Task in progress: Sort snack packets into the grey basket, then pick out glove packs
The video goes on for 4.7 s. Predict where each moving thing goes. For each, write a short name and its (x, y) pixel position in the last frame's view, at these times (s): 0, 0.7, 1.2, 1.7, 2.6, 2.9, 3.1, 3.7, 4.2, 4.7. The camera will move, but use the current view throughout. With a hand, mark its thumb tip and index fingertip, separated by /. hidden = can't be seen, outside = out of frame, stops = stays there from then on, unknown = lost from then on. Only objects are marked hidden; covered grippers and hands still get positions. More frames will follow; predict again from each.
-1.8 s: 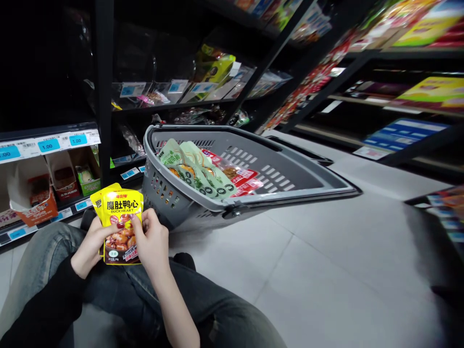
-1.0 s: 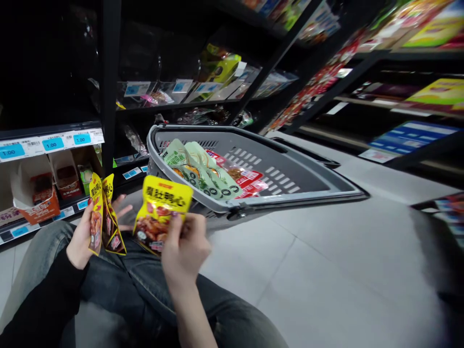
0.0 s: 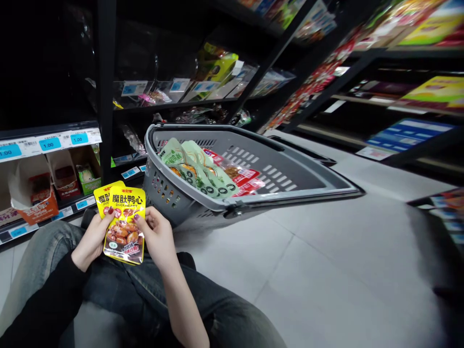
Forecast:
stack of yellow snack packets: (110, 215) (118, 223) stops
yellow duck heart snack packet: (125, 226) (165, 228) (178, 226) (189, 264) (171, 162) (175, 167) stops
yellow duck heart snack packet: hidden (115, 219) (113, 217) (112, 217) (113, 217) (114, 218) (115, 221) (149, 205) (203, 219) (277, 215)
left hand: (116, 208)/(122, 208) (117, 208)/(118, 205) (114, 209)/(117, 204) stops
right hand: (136, 214)/(138, 221) (157, 215)/(150, 217) (155, 210)/(150, 220) (196, 218)/(187, 217) (182, 162)/(190, 168) (138, 200)/(144, 206) (121, 217)/(128, 221) (160, 202)/(160, 208) (178, 208)/(176, 218) (276, 192)/(260, 203)

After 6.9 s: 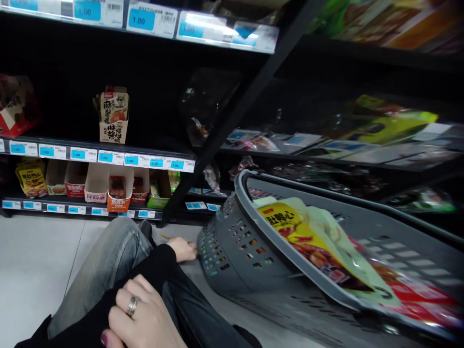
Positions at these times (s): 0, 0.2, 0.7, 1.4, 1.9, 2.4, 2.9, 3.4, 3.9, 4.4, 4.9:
stack of yellow snack packets: hidden (198, 243) (179, 246) (186, 263) (182, 259) (182, 257) (191, 266) (191, 261) (187, 265) (180, 251) (183, 256)
yellow duck heart snack packet: hidden hidden (181, 247) (230, 296) (268, 300) (273, 337) (226, 264) hidden hidden hidden hidden
yellow duck heart snack packet: hidden hidden hidden hidden hidden hidden hidden hidden (205, 269) (301, 332) (253, 293)
left hand: (194, 258)/(194, 254) (198, 253)/(197, 249) (178, 234)/(176, 230) (183, 244)/(184, 244) (179, 244)/(179, 242) (185, 252)/(179, 231) (187, 254)/(187, 245) (191, 260)/(188, 248) (193, 260)/(186, 251) (179, 243)/(173, 238) (183, 247)/(174, 240)
right hand: (103, 318)/(117, 327) (97, 317)/(105, 319) (199, 248)/(205, 249) (238, 274)/(230, 277) (250, 274)/(236, 284) (258, 288)/(234, 293) (242, 274)/(230, 274) (208, 264)/(208, 265) (226, 265)/(219, 274) (299, 316)/(260, 301) (245, 275)/(226, 271)

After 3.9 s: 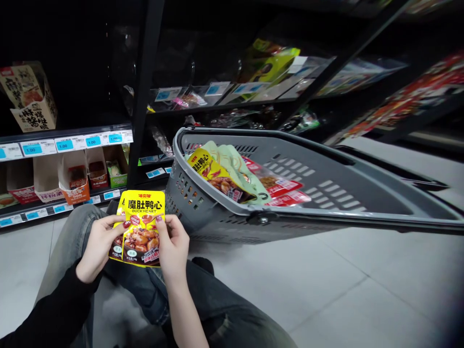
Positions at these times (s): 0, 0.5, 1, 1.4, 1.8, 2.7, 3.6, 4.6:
stack of yellow snack packets: (129, 229) (122, 220) (126, 223) (125, 221) (134, 228) (111, 210) (112, 209) (143, 238)
yellow duck heart snack packet: (144, 227) (201, 246) (178, 231) (172, 235) hidden hidden hidden hidden
yellow duck heart snack packet: hidden hidden hidden hidden (133, 228) (163, 223) (207, 245) (148, 236)
left hand: (131, 224)/(129, 218) (118, 213)/(117, 211) (122, 215)/(119, 212) (124, 219)/(112, 196) (130, 224)/(128, 212) (112, 211)/(107, 204) (111, 211)/(106, 204) (134, 226)/(152, 220)
right hand: (157, 217)/(156, 226) (199, 235)/(179, 235) (171, 219)/(161, 222) (181, 218)/(172, 224) (156, 217)/(152, 225) (172, 217)/(171, 214) (212, 234)/(182, 224) (162, 218)/(157, 214)

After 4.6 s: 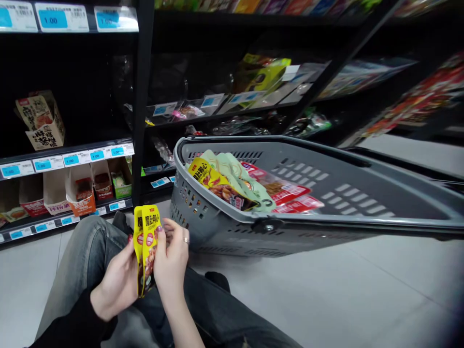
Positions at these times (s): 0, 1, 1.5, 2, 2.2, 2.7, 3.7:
stack of yellow snack packets: (146, 248) (136, 244) (141, 240) (120, 244) (133, 251) (178, 226) (200, 163)
left hand: (136, 237)/(155, 231) (132, 227)/(131, 226) (133, 232)/(128, 218) (122, 236)/(132, 232) (136, 247)/(141, 257) (167, 236)/(164, 218) (134, 218)/(140, 216)
right hand: (164, 228)/(160, 224) (146, 226)/(140, 227) (154, 232)/(143, 224) (139, 243)/(150, 226) (139, 244)/(140, 236) (176, 224)/(182, 207) (196, 171)/(206, 169)

